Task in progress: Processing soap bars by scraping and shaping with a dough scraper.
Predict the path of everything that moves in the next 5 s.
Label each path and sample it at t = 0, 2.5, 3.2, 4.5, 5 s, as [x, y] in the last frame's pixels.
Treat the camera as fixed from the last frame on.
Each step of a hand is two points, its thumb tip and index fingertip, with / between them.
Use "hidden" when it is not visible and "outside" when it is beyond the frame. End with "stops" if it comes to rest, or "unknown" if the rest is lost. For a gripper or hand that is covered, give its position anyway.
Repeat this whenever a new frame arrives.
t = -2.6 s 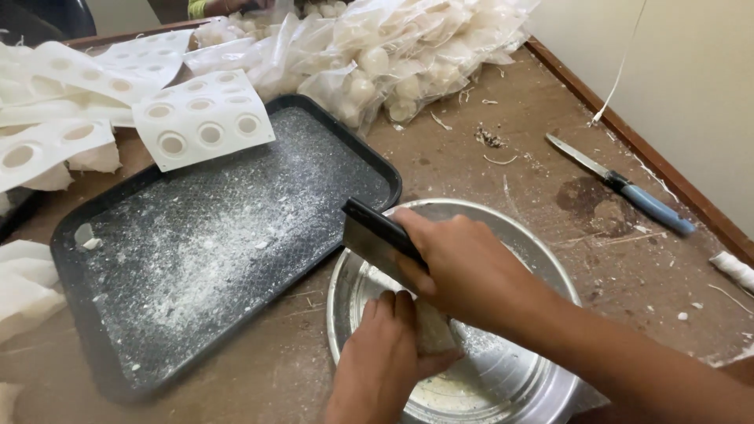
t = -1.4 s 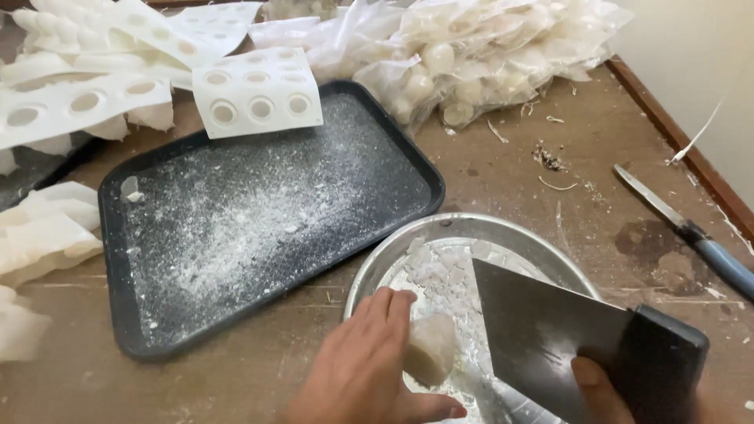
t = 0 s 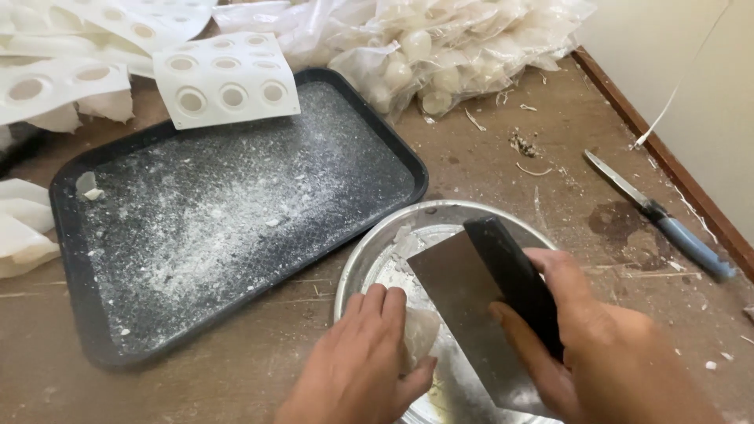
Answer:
steel dough scraper with black handle: [489, 309] [465, 301] [491, 294] [385, 250] [455, 257]
translucent cream soap piece: [418, 334] [401, 314] [411, 317] [413, 319] [415, 310]
left hand: [433, 364]/[390, 313] [32, 250]/[45, 299] [448, 353]/[388, 288] [436, 336]/[385, 287] [442, 326]/[391, 286]
right hand: [511, 316]/[534, 262] [481, 322]/[496, 291] [511, 313]/[511, 273] [414, 261]/[421, 255] [473, 285]/[493, 254]

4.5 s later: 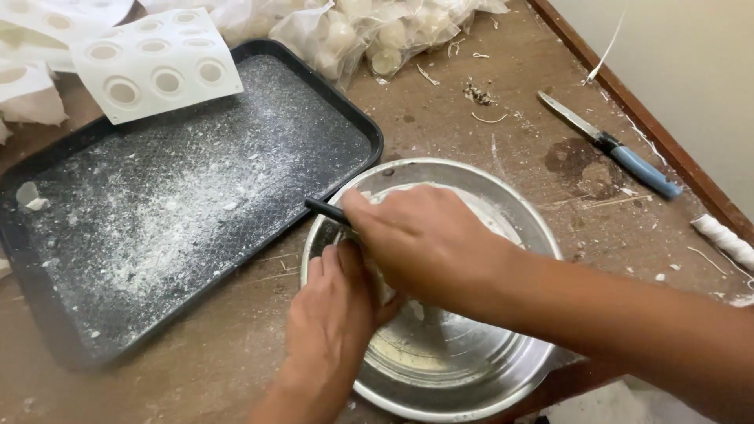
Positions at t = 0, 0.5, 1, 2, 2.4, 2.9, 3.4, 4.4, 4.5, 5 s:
steel dough scraper with black handle: [336, 217] [407, 215] [367, 220] [325, 213] [358, 207] [381, 215] [377, 220] [340, 238] [371, 205] [382, 217]
left hand: [404, 297]/[349, 256] [405, 286]/[355, 254] [398, 276]/[350, 268] [405, 288]/[340, 265] [405, 290]/[344, 268] [409, 284]/[341, 264] [391, 269]/[372, 294] [406, 290]/[354, 262] [410, 290]/[353, 258] [410, 282]/[357, 263]
right hand: [365, 224]/[373, 217] [426, 241]/[444, 208] [396, 246]/[405, 219] [376, 266]/[361, 217] [386, 241]/[394, 212] [398, 242]/[411, 214] [409, 261]/[418, 226] [370, 252]/[380, 230] [387, 230]/[395, 205] [404, 243]/[408, 207]

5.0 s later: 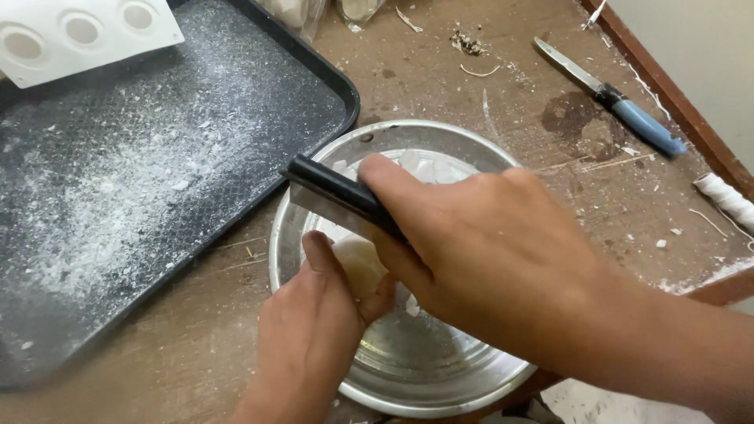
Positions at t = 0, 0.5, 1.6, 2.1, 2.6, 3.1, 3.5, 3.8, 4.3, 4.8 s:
steel dough scraper with black handle: [344, 205] [295, 204] [386, 211] [296, 207] [310, 194] [406, 194] [440, 209] [453, 204] [516, 182] [453, 201]
translucent cream soap piece: [358, 266] hidden [354, 263] [346, 265] [351, 269] [355, 257] [349, 232] [353, 236] [353, 237] [343, 233]
left hand: [387, 272]/[324, 250] [378, 274]/[314, 256] [384, 266]/[311, 242] [383, 272]/[304, 258] [383, 272]/[310, 261] [391, 268]/[333, 233] [365, 266]/[312, 195] [367, 266]/[323, 202] [321, 258]/[347, 211] [344, 252]/[339, 225]
right hand: [375, 239]/[379, 189] [342, 236]/[344, 201] [394, 228]/[410, 193] [358, 250]/[348, 208] [328, 215]/[338, 191] [424, 211]/[437, 177] [461, 227]/[478, 204] [478, 222]/[488, 195] [525, 192]/[538, 167] [485, 219]/[496, 185]

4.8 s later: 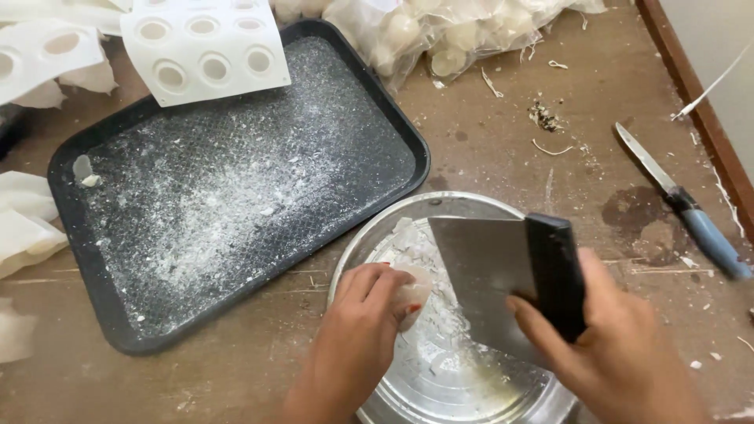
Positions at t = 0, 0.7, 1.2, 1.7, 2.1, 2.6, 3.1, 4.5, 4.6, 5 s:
steel dough scraper with black handle: [507, 280] [471, 299] [456, 285] [443, 281] [419, 274] [405, 248] [445, 276] [439, 284] [437, 281] [417, 253]
translucent cream soap piece: [410, 291] [413, 288] [409, 290] [416, 294] [413, 301] [412, 305] [415, 302] [408, 308] [408, 306] [409, 301]
left hand: [408, 307]/[408, 284] [425, 302]/[404, 281] [426, 304]/[404, 282] [429, 303]/[405, 281] [427, 303]/[405, 281] [426, 314]/[411, 295] [420, 316]/[411, 293] [412, 327]/[397, 303] [415, 324]/[397, 300] [418, 320]/[398, 296]
right hand: [531, 307]/[549, 276] [491, 330]/[505, 290] [481, 319]/[490, 273] [466, 318]/[465, 279] [448, 300]/[448, 276] [426, 277]/[426, 249] [466, 302]/[470, 277] [462, 318]/[471, 291] [458, 312]/[468, 284] [430, 280]/[435, 253]

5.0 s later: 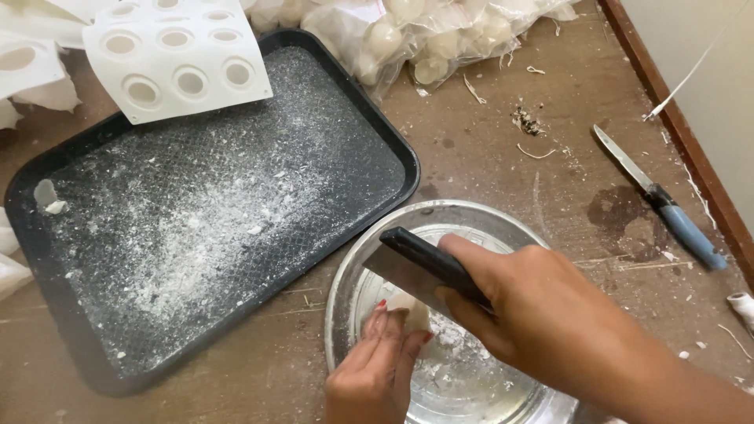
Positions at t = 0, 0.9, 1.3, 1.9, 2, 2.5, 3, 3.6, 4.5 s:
steel dough scraper with black handle: [419, 271] [398, 255] [444, 282] [476, 299] [484, 300] [494, 298] [455, 295] [398, 318] [435, 350]
translucent cream soap piece: [409, 317] [413, 313] [398, 340] [388, 344] [392, 343] [411, 330] [389, 330] [391, 399] [391, 399]
left hand: [420, 337]/[398, 313] [414, 327]/[399, 305] [380, 340]/[390, 317] [414, 357]/[371, 300] [415, 364]/[382, 308] [416, 350]/[393, 312] [402, 358]/[378, 307] [419, 418]/[351, 277] outside/[397, 369]
right hand: [436, 300]/[438, 269] [415, 284]/[399, 250] [455, 303]/[454, 275] [486, 321]/[489, 291] [494, 324]/[495, 297] [502, 321]/[516, 296] [482, 334]/[488, 284] [442, 350]/[430, 310] [478, 344]/[447, 333]

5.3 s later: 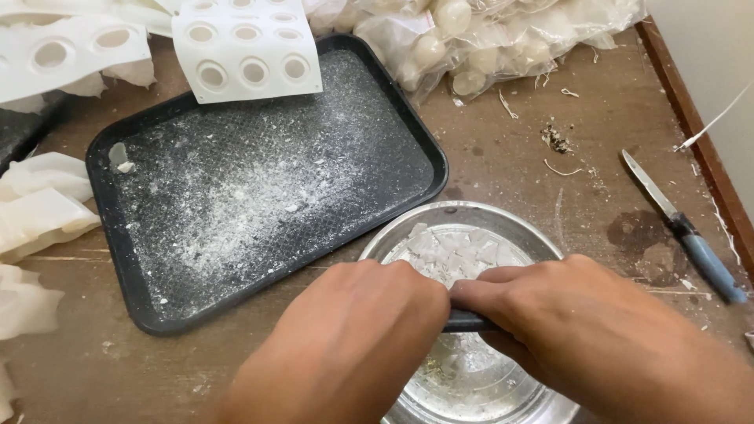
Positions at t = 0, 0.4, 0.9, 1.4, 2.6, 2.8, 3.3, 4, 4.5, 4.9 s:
steel dough scraper with black handle: [462, 322] [463, 323] [466, 331] [462, 330] [459, 327] [458, 325] [457, 326] [432, 317] [473, 354] [466, 349]
left hand: [414, 345]/[415, 322] [414, 343]/[414, 328] [408, 344]/[412, 339] [409, 337]/[403, 342] [404, 335]/[399, 346] [403, 330]/[399, 342] [399, 333]/[399, 342] [425, 335]/[415, 315] [416, 353]/[405, 364] [404, 358]/[402, 359]
right hand: [474, 336]/[463, 319] [471, 338]/[456, 318] [479, 341]/[468, 322] [486, 338]/[472, 322] [486, 334]/[472, 326] [479, 333]/[467, 320] [471, 338]/[460, 322] [479, 349]/[458, 313] [491, 361]/[473, 336] [492, 358]/[479, 342]

